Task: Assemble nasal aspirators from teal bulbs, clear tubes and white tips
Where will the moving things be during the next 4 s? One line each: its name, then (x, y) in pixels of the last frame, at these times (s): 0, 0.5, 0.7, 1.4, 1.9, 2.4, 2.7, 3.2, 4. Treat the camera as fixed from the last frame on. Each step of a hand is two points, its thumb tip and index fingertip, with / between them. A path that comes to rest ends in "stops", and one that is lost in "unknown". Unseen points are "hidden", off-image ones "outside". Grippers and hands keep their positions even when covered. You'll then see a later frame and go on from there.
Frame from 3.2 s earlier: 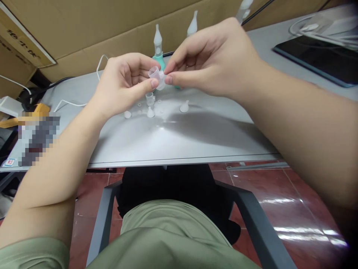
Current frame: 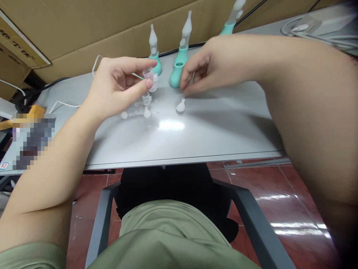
clear plastic tube: (150, 79) (158, 80) (172, 83) (177, 97) stops
white cone tip: (181, 107) (181, 107) (181, 107) (181, 107) (170, 77) (154, 76) stops
left hand: (143, 101)/(152, 66) (160, 90)/(159, 47) (153, 89)/(156, 56) (147, 89)/(148, 70) (156, 104)/(166, 70) (166, 90)/(154, 76) (163, 90)/(158, 77) (164, 88)/(157, 82) (167, 91)/(156, 84)
right hand: (186, 91)/(181, 91) (153, 81)/(148, 76) (170, 80)/(164, 77) (179, 99)/(177, 92) (167, 83)/(174, 72) (152, 67)/(161, 62) (147, 77)/(148, 79) (153, 82)/(155, 81) (147, 85)/(157, 77)

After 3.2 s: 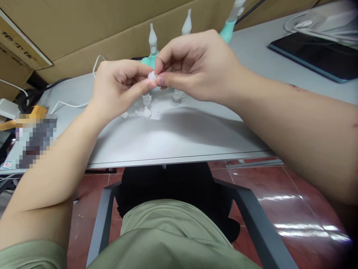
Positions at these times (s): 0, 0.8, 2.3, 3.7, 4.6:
white cone tip: (153, 77) (154, 77) (157, 79) (158, 90) (177, 101)
left hand: (164, 87)/(157, 81) (167, 90)/(156, 83) (171, 89)/(157, 84) (159, 96)/(159, 88) (173, 85)/(156, 86)
right hand: (153, 81)/(155, 80) (147, 84)/(157, 77) (149, 85)/(162, 78) (190, 97)/(178, 100) (181, 98)/(173, 102)

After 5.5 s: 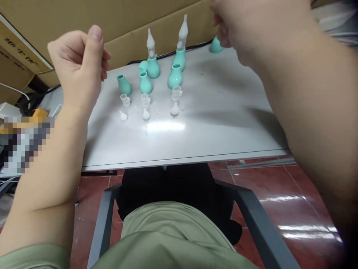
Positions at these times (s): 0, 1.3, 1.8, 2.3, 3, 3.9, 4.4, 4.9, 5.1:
white cone tip: (124, 116) (124, 115) (119, 110) (120, 103) (144, 78) (146, 80) (147, 83) (147, 89) (146, 85)
left hand: (97, 14)/(107, 66) (118, 123)/(118, 107) (116, 109)/(114, 111) (121, 104)/(111, 103) (141, 89)/(130, 86) (152, 89)/(136, 86) (157, 93)/(138, 89) (158, 95)/(137, 93) (157, 92)/(139, 92)

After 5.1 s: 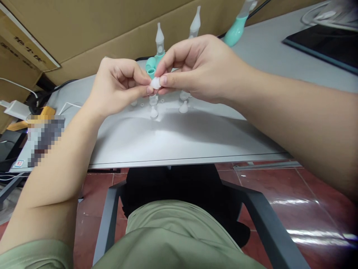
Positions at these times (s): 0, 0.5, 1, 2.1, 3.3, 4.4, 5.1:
white cone tip: (156, 83) (153, 83) (129, 111) stops
clear plastic tube: (134, 103) (134, 103) (134, 103) (125, 90) (146, 77) (148, 81) (154, 77)
left hand: (167, 90)/(147, 90) (155, 95)/(143, 86) (126, 110)/(128, 111) (132, 100)/(129, 93) (172, 83)/(145, 67) (163, 98)/(149, 69) (162, 85)/(152, 74)
right hand: (150, 88)/(157, 78) (133, 97)/(158, 80) (145, 95)/(149, 98) (141, 112)/(142, 104) (150, 79)/(150, 72) (148, 85)/(152, 78) (154, 82)/(153, 80)

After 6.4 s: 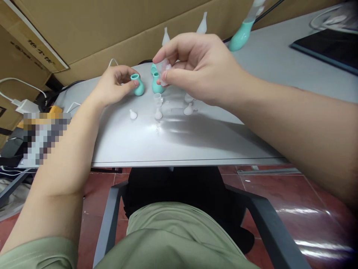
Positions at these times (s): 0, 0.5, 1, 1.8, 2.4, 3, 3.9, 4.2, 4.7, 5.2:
white cone tip: (133, 114) (133, 114) (133, 114) (133, 114) (133, 114) (133, 114) (167, 63) (172, 63) (168, 75) (166, 82)
clear plastic tube: (163, 69) (161, 67) (160, 70) (160, 77) (159, 79) (148, 66) (145, 76) (155, 79) (159, 81) (159, 86)
teal bulb: (138, 85) (143, 93) (144, 89) (143, 91) (142, 91) (135, 87) (132, 91) (136, 95) (141, 98) (139, 91)
left hand: (141, 84)/(135, 77) (149, 101)/(149, 94) (154, 94)/(154, 90) (159, 97)/(151, 91) (169, 88)/(153, 93) (153, 73)/(144, 77) (150, 82)/(144, 85) (164, 81)/(151, 91) (165, 89)/(155, 95) (169, 90)/(160, 95)
right hand: (164, 78)/(153, 65) (159, 73)/(159, 55) (162, 76)/(159, 62) (159, 85)/(154, 76) (156, 87)/(150, 82) (147, 80)/(145, 63) (160, 67)/(162, 58) (165, 70)/(170, 59) (166, 76)/(167, 71) (165, 82)/(162, 80)

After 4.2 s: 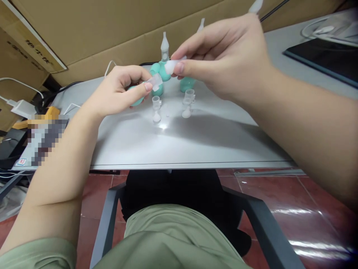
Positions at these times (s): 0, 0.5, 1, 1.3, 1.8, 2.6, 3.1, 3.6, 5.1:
white cone tip: (171, 66) (167, 79) (166, 85) (165, 85) (121, 59) (124, 61) (127, 63) stops
clear plastic tube: (154, 82) (159, 85) (159, 89) (158, 89) (126, 73) (129, 74) (130, 75) hidden hidden
teal bulb: (136, 97) (140, 100) (139, 93) (139, 94) (130, 87) (135, 90) (135, 90) hidden hidden
white cone tip: (157, 117) (157, 117) (157, 117) (157, 117) (157, 117) (157, 117) (159, 116) (157, 100) (165, 93)
left hand: (163, 85)/(151, 93) (165, 92)/(155, 98) (168, 93)/(159, 98) (167, 94)/(157, 103) (137, 75)/(127, 72) (136, 86)/(133, 48) (155, 118)/(160, 121) (158, 112)/(146, 102) (169, 107)/(147, 98)
right hand: (165, 73)/(170, 63) (165, 80)/(166, 75) (164, 85)/(162, 83) (159, 85)/(159, 83) (161, 90)/(154, 81) (168, 112)/(162, 117) (168, 108)/(166, 118) (166, 100)/(160, 103) (157, 97)/(170, 95)

